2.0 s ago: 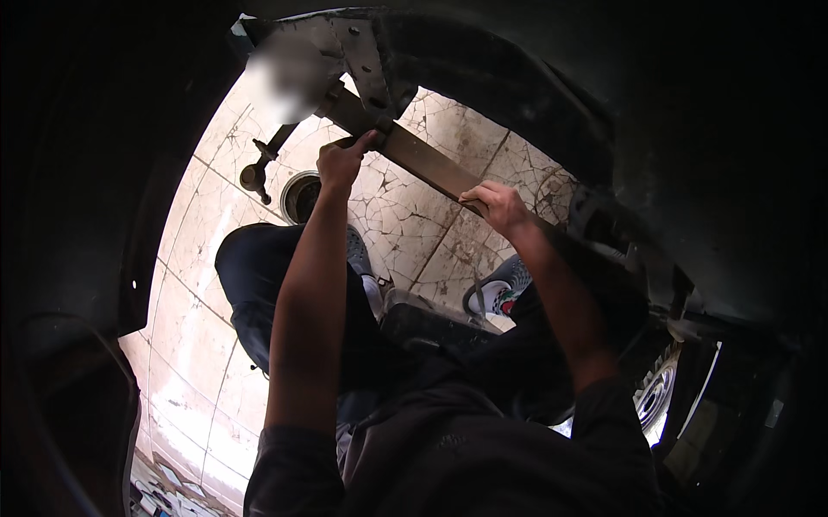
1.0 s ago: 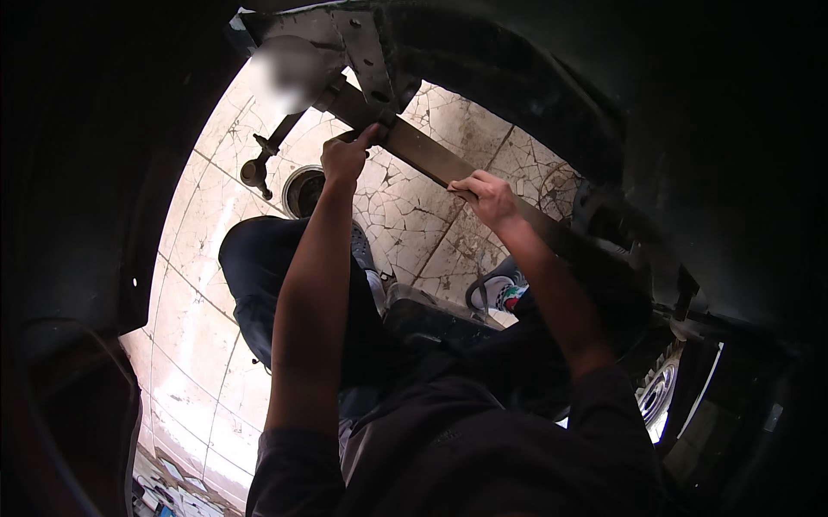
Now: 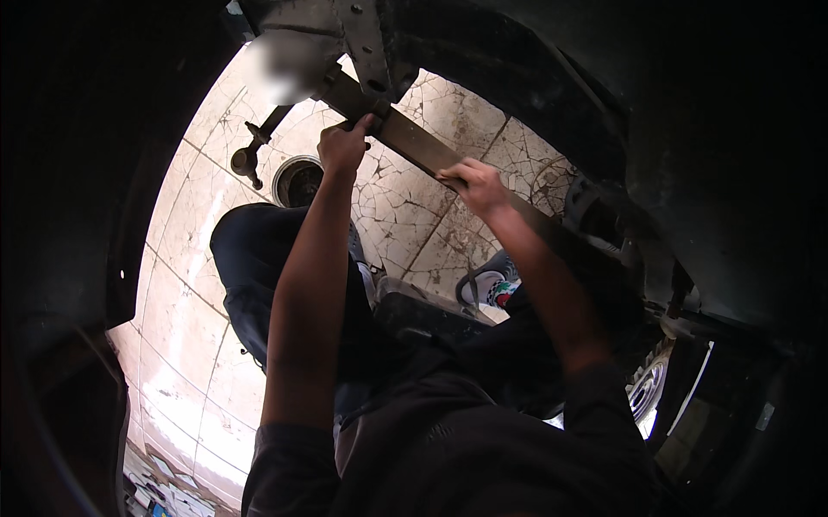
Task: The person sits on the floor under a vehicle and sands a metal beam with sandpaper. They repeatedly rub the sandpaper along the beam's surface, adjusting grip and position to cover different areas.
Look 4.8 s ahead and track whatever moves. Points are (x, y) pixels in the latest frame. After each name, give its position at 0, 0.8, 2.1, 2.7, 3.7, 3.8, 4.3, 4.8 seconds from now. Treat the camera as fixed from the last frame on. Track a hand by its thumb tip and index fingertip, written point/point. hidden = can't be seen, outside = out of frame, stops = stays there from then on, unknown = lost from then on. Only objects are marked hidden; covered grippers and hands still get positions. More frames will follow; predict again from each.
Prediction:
small folded piece of sandpaper: (446, 178) (419, 166) (456, 193) (454, 190) (450, 189) (442, 185) (446, 187) (406, 159)
right hand: (443, 179)/(444, 172) (419, 166)/(418, 159) (461, 186)/(456, 190) (459, 181)/(448, 192) (456, 180)/(444, 188) (446, 175)/(434, 184) (450, 177)/(438, 186) (412, 147)/(396, 164)

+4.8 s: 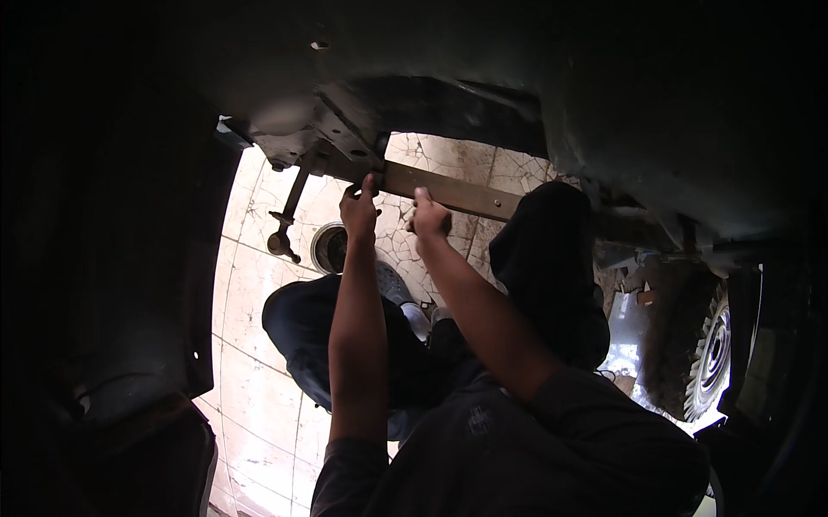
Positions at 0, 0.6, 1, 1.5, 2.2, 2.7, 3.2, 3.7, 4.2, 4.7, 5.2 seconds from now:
small folded piece of sandpaper: (418, 199) (413, 201) (391, 197) (384, 192) (445, 236) (448, 238) (453, 255) (472, 251) (502, 213) (478, 202) (477, 207)
left hand: (369, 175)/(360, 184) (364, 180)/(360, 185) (371, 176)/(366, 181) (358, 181)/(368, 185) (434, 228)/(436, 229) (443, 238)/(443, 234) (448, 264)/(444, 251) (464, 276)/(478, 254) (393, 221)/(388, 211) (371, 174)/(376, 204) (377, 161)/(377, 189)
right hand: (419, 187)/(411, 207) (414, 193)/(405, 209) (393, 187)/(383, 210) (385, 181)/(382, 196) (446, 237)/(453, 217) (458, 245)/(455, 226) (464, 256)/(460, 252) (485, 244)/(469, 247) (503, 215)/(498, 209) (477, 207)/(475, 195) (475, 210)/(471, 200)

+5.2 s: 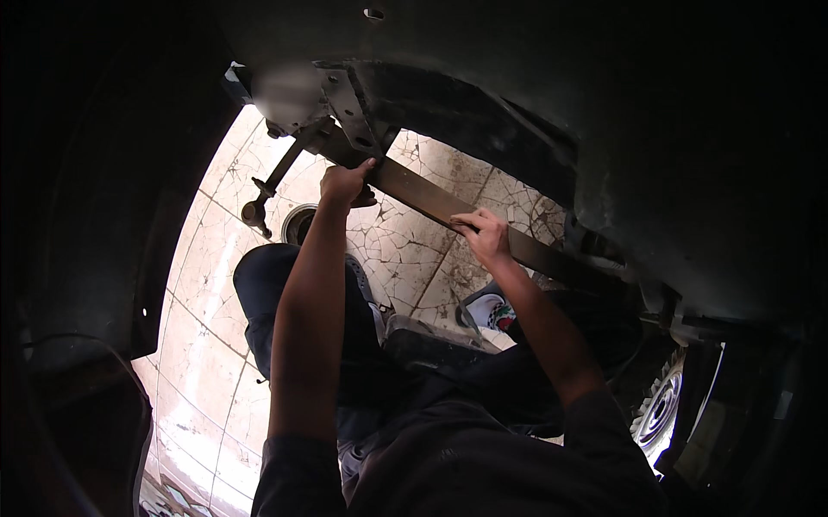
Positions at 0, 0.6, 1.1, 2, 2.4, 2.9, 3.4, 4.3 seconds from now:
small folded piece of sandpaper: (459, 224) (448, 216) (456, 221) (436, 209) (459, 222) (455, 220) (435, 208) (450, 217)
right hand: (456, 226)/(455, 215) (447, 219)/(444, 209) (455, 224)/(453, 214) (435, 211)/(433, 202) (456, 223)/(455, 215) (454, 223)/(452, 214) (432, 210)/(430, 202) (448, 219)/(446, 210)

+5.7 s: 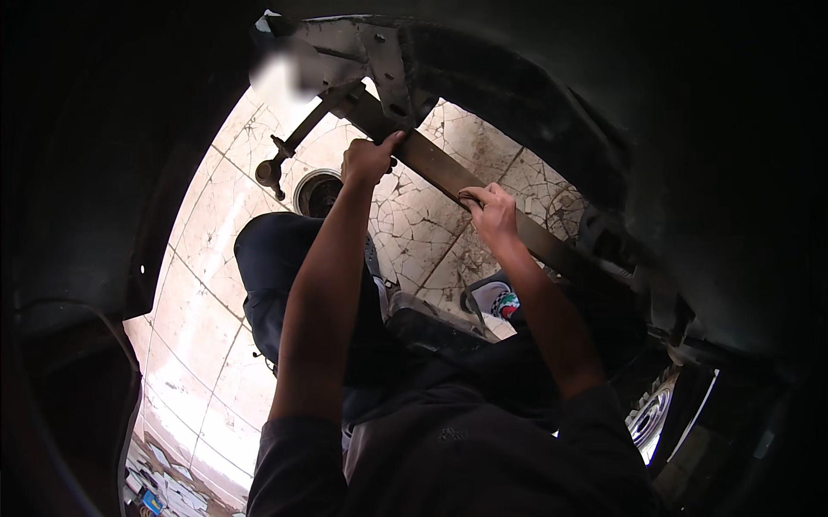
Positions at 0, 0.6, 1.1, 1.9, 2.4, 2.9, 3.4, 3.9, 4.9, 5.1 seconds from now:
small folded piece of sandpaper: (467, 196) (463, 190) (442, 175) (455, 182) (462, 184) (481, 207) (483, 198) (481, 195) (486, 202) (471, 189)
right hand: (465, 199)/(464, 189) (461, 192)/(460, 182) (442, 178)/(440, 168) (454, 185)/(452, 175) (460, 187)/(460, 179) (477, 209)/(480, 202) (477, 200)/(485, 191) (473, 198)/(477, 190) (478, 202)/(482, 196) (465, 189)/(468, 183)

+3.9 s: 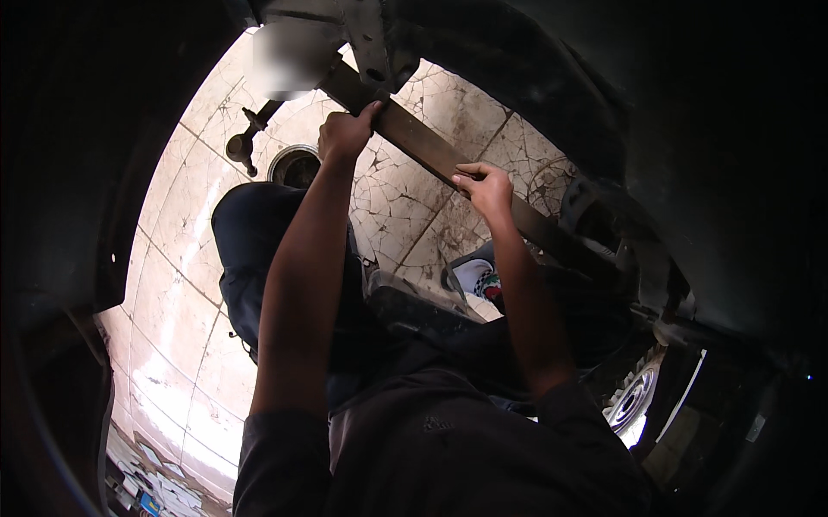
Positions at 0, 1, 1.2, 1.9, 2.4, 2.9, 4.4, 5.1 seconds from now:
small folded piece of sandpaper: (461, 173) (466, 181) (450, 167) (446, 166) (441, 159) (443, 160) (453, 174) (456, 171)
right hand: (453, 177)/(457, 168) (458, 181)/(462, 174) (444, 167)/(448, 161) (440, 167)/(444, 161) (434, 161)/(440, 154) (438, 163)/(442, 156) (447, 173)/(452, 168) (452, 174)/(457, 168)

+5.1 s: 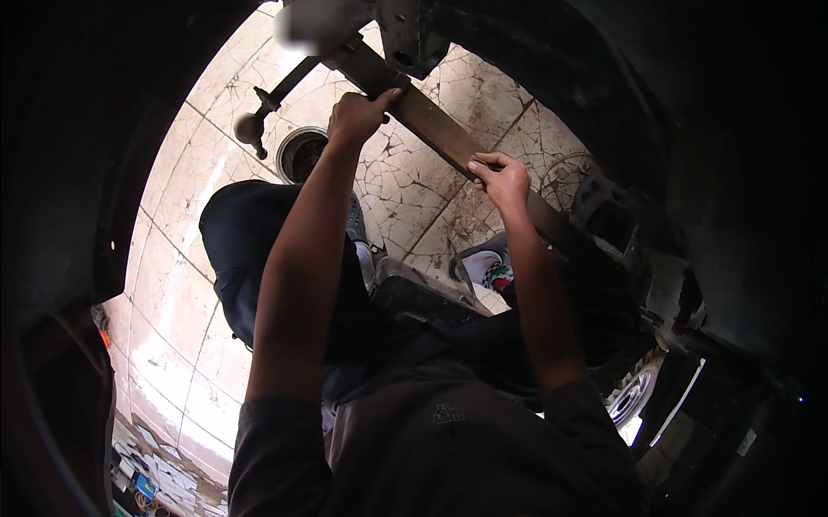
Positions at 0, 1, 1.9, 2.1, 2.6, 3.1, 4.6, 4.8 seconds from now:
small folded piece of sandpaper: (475, 162) (446, 136) (466, 160) (463, 155) (457, 147) (437, 127) (434, 128) (413, 104)
right hand: (471, 164)/(475, 158) (442, 140)/(448, 135) (458, 158)/(463, 153) (454, 154)/(458, 150) (450, 148)/(456, 142) (432, 129)/(437, 124) (425, 127)/(435, 122) (412, 112)/(422, 105)

